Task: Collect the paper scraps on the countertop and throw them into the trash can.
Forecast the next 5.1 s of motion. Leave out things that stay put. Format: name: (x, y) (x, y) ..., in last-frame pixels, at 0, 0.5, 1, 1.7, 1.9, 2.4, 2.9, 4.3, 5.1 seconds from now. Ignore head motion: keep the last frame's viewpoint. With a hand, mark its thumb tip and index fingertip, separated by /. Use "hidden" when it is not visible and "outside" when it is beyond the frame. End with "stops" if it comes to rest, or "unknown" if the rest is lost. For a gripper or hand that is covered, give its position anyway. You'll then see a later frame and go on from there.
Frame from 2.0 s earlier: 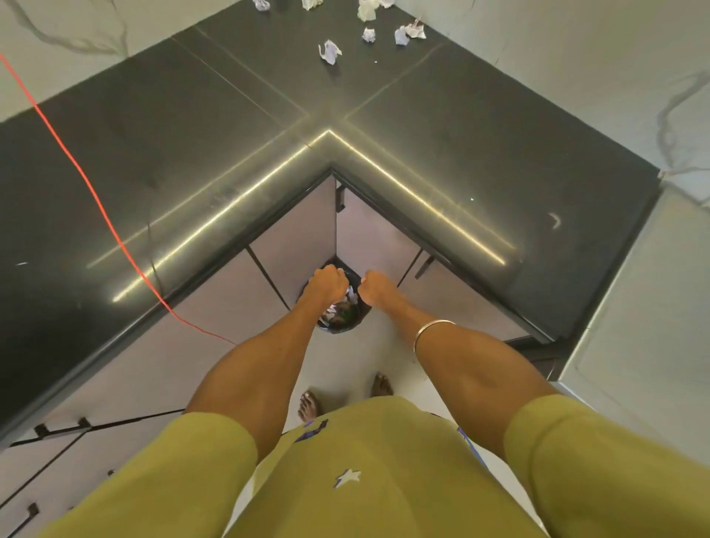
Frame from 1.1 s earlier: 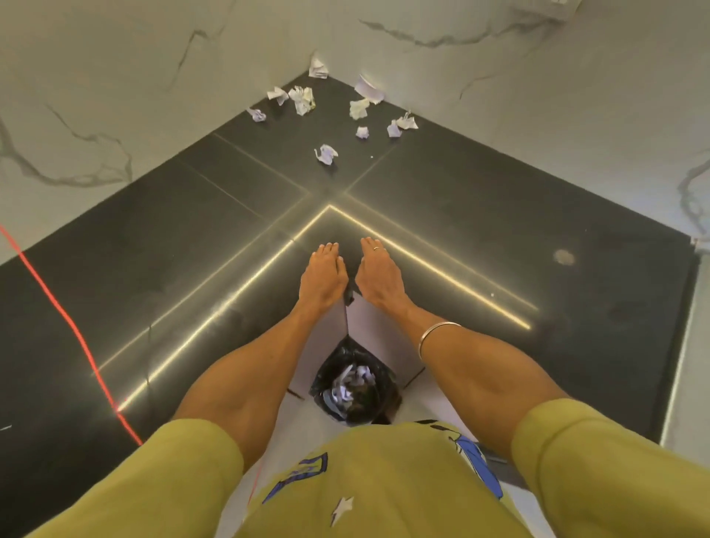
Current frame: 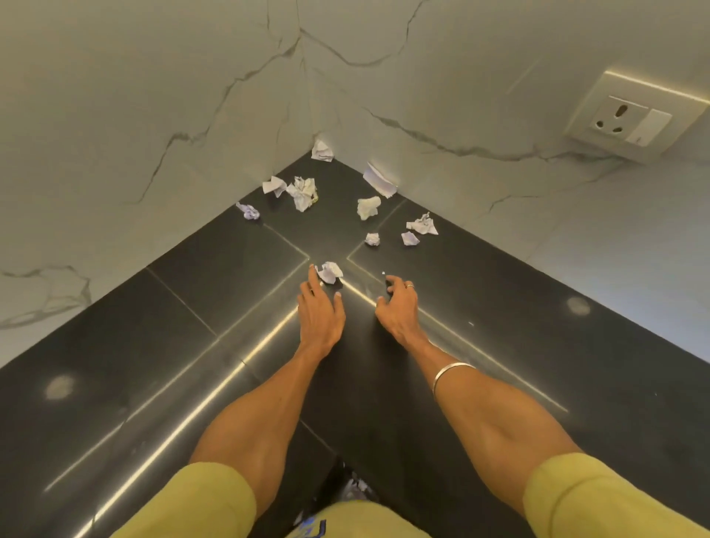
crumpled white paper: (330, 272) (334, 252) (330, 252) (324, 251) (328, 251) (340, 251) hidden hidden hidden
small white paper scrap: (409, 238) (409, 238) (409, 238) (409, 238) (409, 238) (400, 242) (342, 249) hidden hidden
jagged crumpled white paper: (423, 225) (423, 225) (423, 225) (423, 225) (423, 225) (423, 225) (423, 225) (356, 234) hidden
bunch of crumpled paper scraps: hidden hidden hidden hidden hidden hidden (338, 255) (351, 253) (320, 247)
left hand: (337, 296)/(312, 271) (336, 248)/(333, 256) (314, 233)/(334, 254) (334, 231)/(350, 248) (341, 229)/(355, 247) (333, 225)/(348, 243) (329, 233)/(355, 240) (346, 229)/(362, 234) (323, 230)/(321, 241)
right hand: (382, 301)/(386, 281) (371, 240)/(379, 226) (361, 234)/(362, 232) (338, 257)/(329, 251) (352, 242)/(354, 230) (403, 248)/(393, 240) (337, 261)/(343, 245) (347, 234)/(343, 232) (319, 256)/(328, 220)

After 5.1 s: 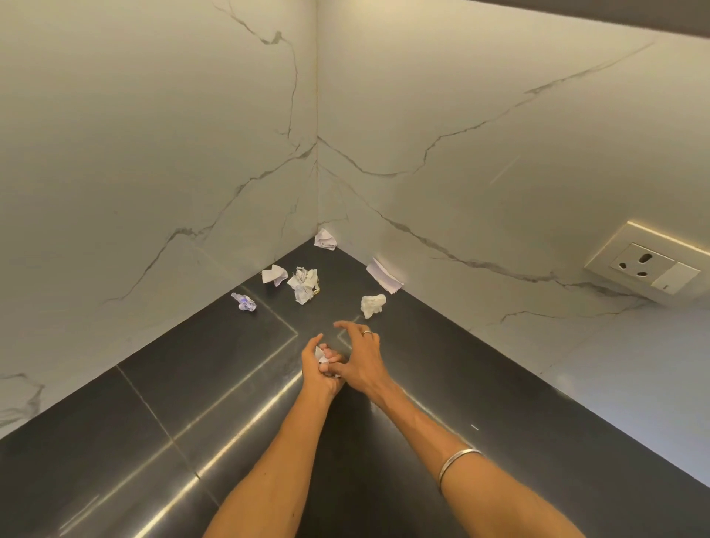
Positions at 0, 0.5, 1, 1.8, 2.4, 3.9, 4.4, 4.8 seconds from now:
crumpled cream paper scrap: (373, 305) (366, 304) (341, 323) hidden hidden hidden hidden hidden
flat folded paper strip: (384, 275) (384, 275) (384, 275) (384, 275) (370, 275) (288, 320) stops
creased white paper scrap: (325, 238) (325, 238) (325, 238) (325, 238) (325, 238) (322, 237) (328, 255) (333, 289)
bunch of crumpled paper scraps: (323, 356) (327, 349) (329, 347) (315, 326) (315, 328) (286, 317) (286, 316) (291, 319)
left hand: (327, 336)/(324, 350) (329, 322)/(328, 335) (324, 316)/(333, 327) (325, 300)/(318, 310) (318, 299)/(318, 314) (293, 299)/(293, 306) (293, 298)/(292, 306) (296, 303)/(296, 310)
right hand: (322, 368)/(334, 326) (368, 321)/(363, 298) (342, 332)/(341, 327) (331, 301)/(323, 295) (380, 296)/(381, 284) (328, 272)/(322, 237) (328, 272)/(337, 244) (333, 293)/(338, 290)

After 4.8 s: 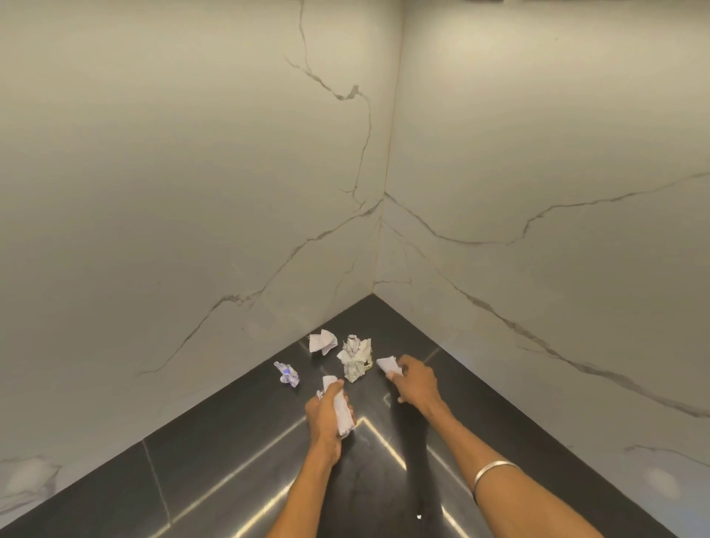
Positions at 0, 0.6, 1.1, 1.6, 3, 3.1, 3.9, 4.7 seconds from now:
creased white paper scrap: (389, 366) (326, 435) hidden hidden hidden hidden hidden hidden
large crumpled paper ball: (355, 357) (355, 357) (355, 357) (352, 356) (334, 483) (329, 482) (311, 440) hidden
bunch of crumpled paper scraps: (338, 406) (335, 451) (344, 446) (344, 442) (335, 505) (332, 506) (313, 459) (288, 442)
left hand: (346, 386)/(346, 393) (292, 408)/(335, 427) (349, 416)/(344, 421) (346, 405)/(343, 416) (329, 466)/(344, 459) (327, 468)/(342, 457) (312, 430)/(317, 441) (288, 412)/(289, 423)
right hand: (390, 373)/(395, 369) (327, 444)/(333, 433) (353, 441)/(345, 442) (342, 386)/(350, 342) (343, 503)/(355, 504) (342, 490)/(348, 476) (314, 456)/(318, 415) (330, 370)/(313, 333)

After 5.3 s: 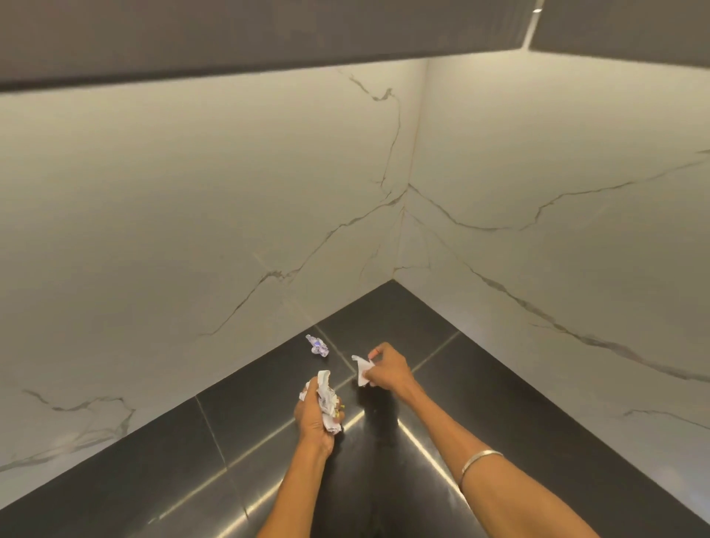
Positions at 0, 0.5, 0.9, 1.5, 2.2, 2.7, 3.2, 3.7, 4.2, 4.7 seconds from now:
folded pinkish paper scrap: (364, 369) (331, 423) (316, 421) hidden hidden hidden hidden hidden hidden hidden
crumpled purple-marked paper: (317, 346) (317, 346) (317, 346) (314, 343) (350, 371) hidden hidden hidden hidden hidden
bunch of crumpled paper scraps: (326, 403) (337, 442) (320, 428) (284, 391) (308, 408) (361, 492) outside outside outside outside
left hand: (322, 377)/(327, 387) (327, 401)/(346, 412) (307, 396)/(332, 399) (287, 373)/(284, 371) (314, 391)/(316, 390) (363, 463)/(374, 466) outside outside outside outside
right hand: (368, 379)/(369, 360) (330, 441)/(332, 420) (319, 416)/(327, 420) (317, 352)/(311, 347) (352, 370)/(344, 374) (371, 463)/(362, 446) outside outside outside outside

